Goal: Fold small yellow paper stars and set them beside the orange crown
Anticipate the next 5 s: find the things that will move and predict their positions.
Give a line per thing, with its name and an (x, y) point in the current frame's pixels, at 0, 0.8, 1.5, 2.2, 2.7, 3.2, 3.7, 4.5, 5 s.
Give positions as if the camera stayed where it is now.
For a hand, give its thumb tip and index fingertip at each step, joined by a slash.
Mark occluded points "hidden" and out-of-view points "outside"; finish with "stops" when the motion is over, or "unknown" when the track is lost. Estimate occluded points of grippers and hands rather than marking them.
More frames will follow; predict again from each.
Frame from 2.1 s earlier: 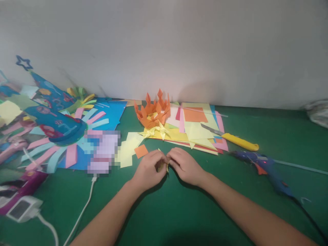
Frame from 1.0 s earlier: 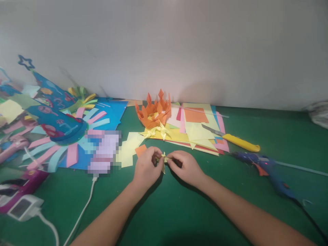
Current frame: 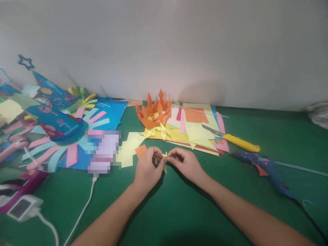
small yellow paper star: (165, 159) (167, 163) (165, 163) (164, 163) (165, 163) (165, 159) (165, 161) (164, 164) (167, 167)

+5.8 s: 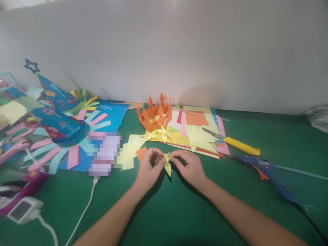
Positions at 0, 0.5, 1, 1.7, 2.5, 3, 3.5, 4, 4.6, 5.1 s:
small yellow paper star: (168, 164) (167, 162) (155, 150) (153, 143) (156, 145) stops
small yellow paper star: (164, 133) (164, 133) (164, 133) (164, 134) (165, 151) (167, 150) (167, 152) (166, 153) (166, 157) (164, 156)
left hand: (166, 158)/(162, 156) (164, 159)/(163, 157) (150, 149)/(155, 148) (149, 150)/(158, 150) (155, 150)/(158, 150) (161, 153)/(165, 152) (165, 156)/(161, 156) (167, 158)/(157, 149) (166, 161)/(169, 160) (166, 159)/(165, 157)
right hand: (172, 157)/(169, 160) (172, 156)/(171, 160) (172, 155)/(171, 150) (167, 143)/(164, 137) (177, 149)/(170, 153) (173, 153)/(171, 150) (170, 156)/(170, 154) (170, 157)/(170, 156) (171, 159)/(169, 161) (170, 159)/(167, 157)

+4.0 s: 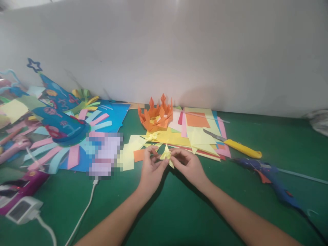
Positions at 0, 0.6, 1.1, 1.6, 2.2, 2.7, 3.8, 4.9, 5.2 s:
small yellow paper star: (167, 154) (167, 159) (165, 158) (165, 156) (166, 161) (166, 161) stops
left hand: (168, 159)/(158, 150) (166, 162)/(170, 161) (167, 160)/(166, 158) (165, 158)/(168, 157) (165, 162)/(169, 160) (163, 163)/(166, 164) (164, 162)/(165, 163) (165, 162)/(167, 166) (166, 163)/(169, 168)
right hand: (171, 158)/(171, 157) (172, 161)/(170, 163) (171, 161)/(168, 158) (171, 159)/(168, 156) (170, 159)/(169, 162) (168, 163)/(168, 165) (171, 158)/(170, 153) (171, 159)/(172, 163) (172, 160)/(174, 166)

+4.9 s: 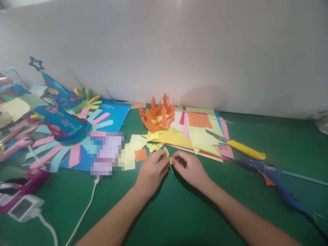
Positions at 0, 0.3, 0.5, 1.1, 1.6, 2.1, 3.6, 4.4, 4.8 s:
small yellow paper star: (170, 160) (171, 161) (171, 161) (170, 160) (171, 161) (171, 161) (173, 166) stops

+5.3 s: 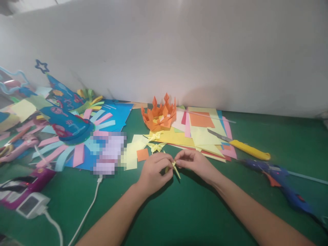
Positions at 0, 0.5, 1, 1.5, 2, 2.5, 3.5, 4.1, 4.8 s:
left hand: (171, 166)/(172, 171) (171, 166)/(173, 171) (169, 164)/(171, 168) (170, 166)/(171, 168) (170, 165)/(172, 166) (170, 162)/(172, 165) (167, 162)/(169, 163) (168, 163)/(170, 164) (171, 165)/(174, 167)

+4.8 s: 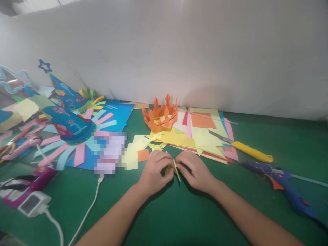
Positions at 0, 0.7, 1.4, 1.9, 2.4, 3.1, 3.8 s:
small yellow paper star: (176, 167) (169, 161) (168, 164) (171, 161) (171, 163) stops
left hand: (171, 167)/(175, 169) (166, 160)/(168, 162) stops
right hand: (177, 163)/(177, 168) (174, 162)/(173, 165) stops

